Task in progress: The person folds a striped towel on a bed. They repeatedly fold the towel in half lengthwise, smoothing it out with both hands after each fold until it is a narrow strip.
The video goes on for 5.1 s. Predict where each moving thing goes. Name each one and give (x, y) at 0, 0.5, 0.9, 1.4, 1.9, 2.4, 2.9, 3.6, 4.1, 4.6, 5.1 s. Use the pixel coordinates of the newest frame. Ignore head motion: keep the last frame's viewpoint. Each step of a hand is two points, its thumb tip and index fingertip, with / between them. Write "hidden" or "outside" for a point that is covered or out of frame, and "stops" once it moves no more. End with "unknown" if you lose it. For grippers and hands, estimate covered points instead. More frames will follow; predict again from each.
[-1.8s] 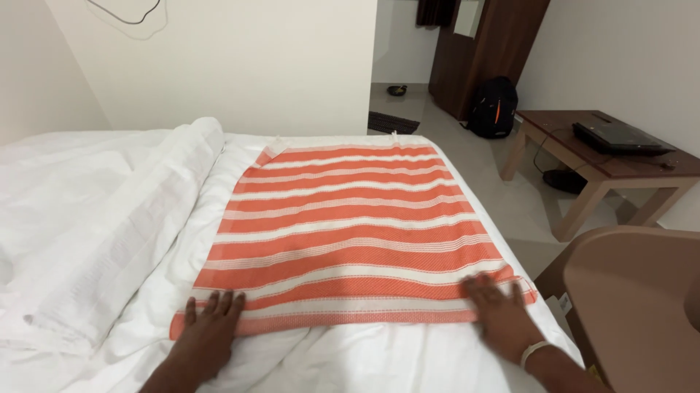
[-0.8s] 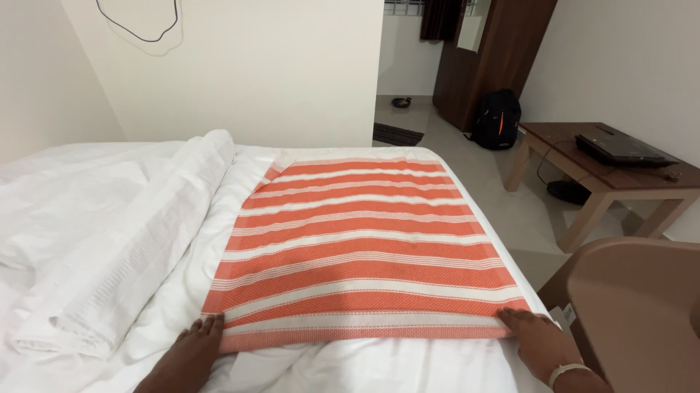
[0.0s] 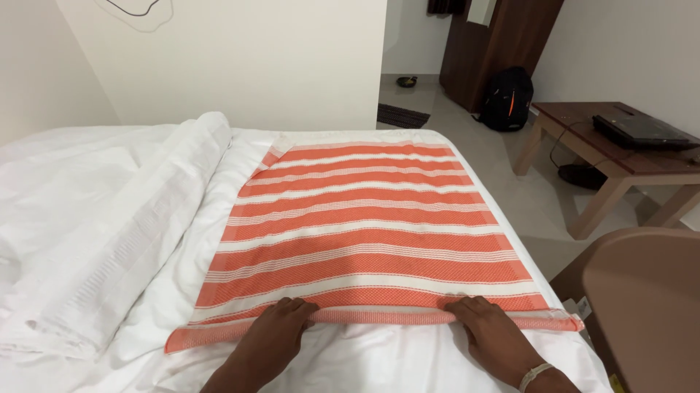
left hand: (307, 326)/(313, 316) (264, 316)/(267, 301) (216, 314)/(204, 306) (209, 291)/(199, 319) (191, 293)/(181, 308) (196, 302)/(188, 315) (263, 277)/(258, 257) (301, 310)/(263, 288) (318, 325)/(312, 291) (290, 325)/(304, 306) (242, 325)/(244, 307)
right hand: (461, 328)/(443, 306) (472, 309)/(480, 307) (520, 300)/(531, 302) (559, 280)/(547, 291) (560, 300)/(559, 304) (552, 295)/(558, 305) (464, 282)/(462, 272) (485, 325)/(495, 284) (425, 310)/(418, 277) (436, 301)/(437, 300) (482, 293)/(494, 303)

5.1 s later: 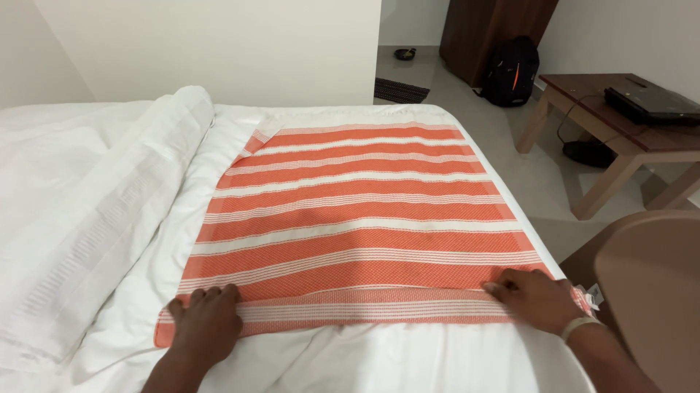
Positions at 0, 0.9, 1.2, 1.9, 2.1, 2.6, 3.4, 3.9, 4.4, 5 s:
left hand: (229, 321)/(231, 301) (344, 326)/(333, 288) (336, 320)/(318, 278) (288, 287)/(253, 266) (323, 319)/(326, 306) (303, 325)/(321, 293) (301, 331)/(313, 315) (262, 329)/(281, 323) (228, 320)/(249, 307) (203, 303)/(208, 289)
right hand: (485, 284)/(498, 293) (385, 327)/(381, 285) (385, 323)/(387, 279) (512, 274)/(518, 250) (449, 308)/(437, 272) (443, 322)/(422, 286) (446, 320)/(436, 309) (467, 318)/(464, 306) (519, 305)/(514, 293) (528, 292)/(531, 280)

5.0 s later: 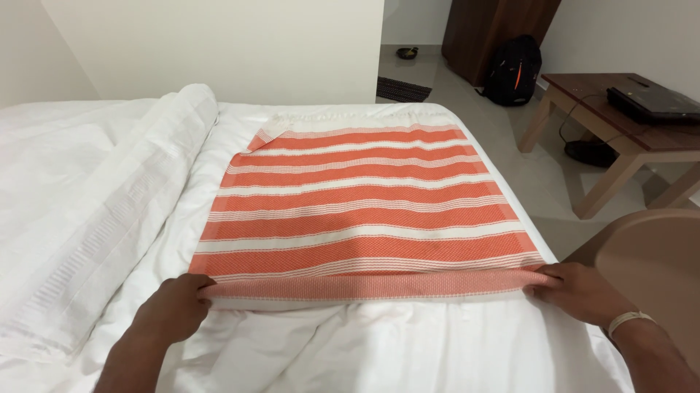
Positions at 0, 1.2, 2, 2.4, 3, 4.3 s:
left hand: (206, 300)/(211, 286) (185, 274)/(177, 288) (182, 292)/(175, 315) (189, 294)/(178, 305) (346, 329)/(320, 284) (326, 300)/(337, 283)
right hand: (529, 291)/(532, 279) (545, 257)/(544, 263) (556, 263)/(556, 270) (552, 270)/(558, 275) (361, 324)/(376, 278) (452, 274)/(454, 282)

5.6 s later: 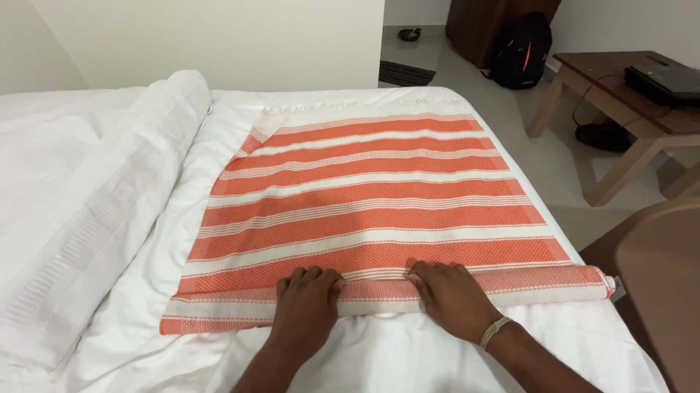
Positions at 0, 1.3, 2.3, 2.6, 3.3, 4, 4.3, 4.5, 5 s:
left hand: (337, 285)/(337, 287) (348, 296)/(321, 261) (304, 304)/(293, 269) (315, 316)/(327, 283) (278, 315)/(296, 280) (202, 305)/(217, 295) (200, 306)/(207, 300) (191, 306)/(195, 301) (175, 322)/(181, 318)
right hand: (413, 282)/(412, 281) (388, 306)/(389, 264) (457, 302)/(439, 269) (437, 310)/(420, 277) (483, 299)/(462, 264) (522, 291)/(516, 276) (527, 295)/(523, 284) (534, 302)/(528, 292) (543, 309)/(543, 301)

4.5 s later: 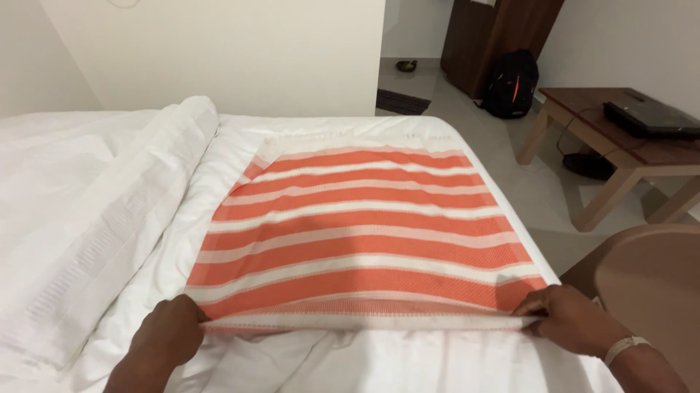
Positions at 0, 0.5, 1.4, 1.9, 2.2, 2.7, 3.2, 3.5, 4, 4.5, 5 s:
orange and white striped towel: (360, 233) (365, 243) (365, 242) (368, 242) (361, 244) (363, 243) (364, 244) (368, 245) (365, 246) (363, 256) (363, 256)
left hand: (194, 327)/(197, 322) (178, 342)/(184, 338) (193, 341)/(184, 336) (195, 309)/(195, 312) (184, 313)/(181, 323) (174, 306)/(183, 314) (177, 294)/(193, 323) (199, 308)/(195, 327) (156, 322)/(151, 328) (299, 255)/(288, 234) (249, 225)/(235, 207)
right hand: (526, 329)/(520, 318) (534, 335)/(535, 328) (559, 310)/(565, 311) (561, 296)/(566, 300) (563, 291)/(563, 296) (576, 296)/(569, 294) (570, 300)/(571, 306) (585, 296)/(579, 309) (583, 303)/(574, 303) (400, 274)/(399, 253) (430, 205)/(435, 189)

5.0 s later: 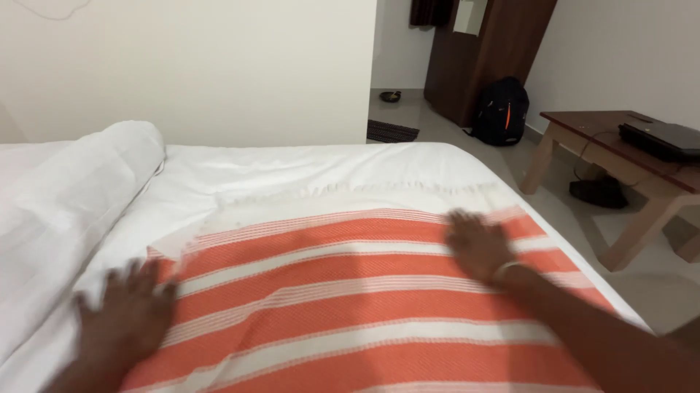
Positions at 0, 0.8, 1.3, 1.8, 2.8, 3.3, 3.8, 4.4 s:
orange and white striped towel: (361, 333) (361, 333) (361, 333) (361, 333) (336, 354) (341, 384) (335, 388) (329, 367)
left hand: (174, 287)/(154, 258) (168, 245)/(147, 217) outside/(128, 382) outside outside outside outside outside
right hand: (443, 240)/(447, 215) (409, 223)/(410, 196) (414, 387)/(416, 347) outside outside outside outside outside

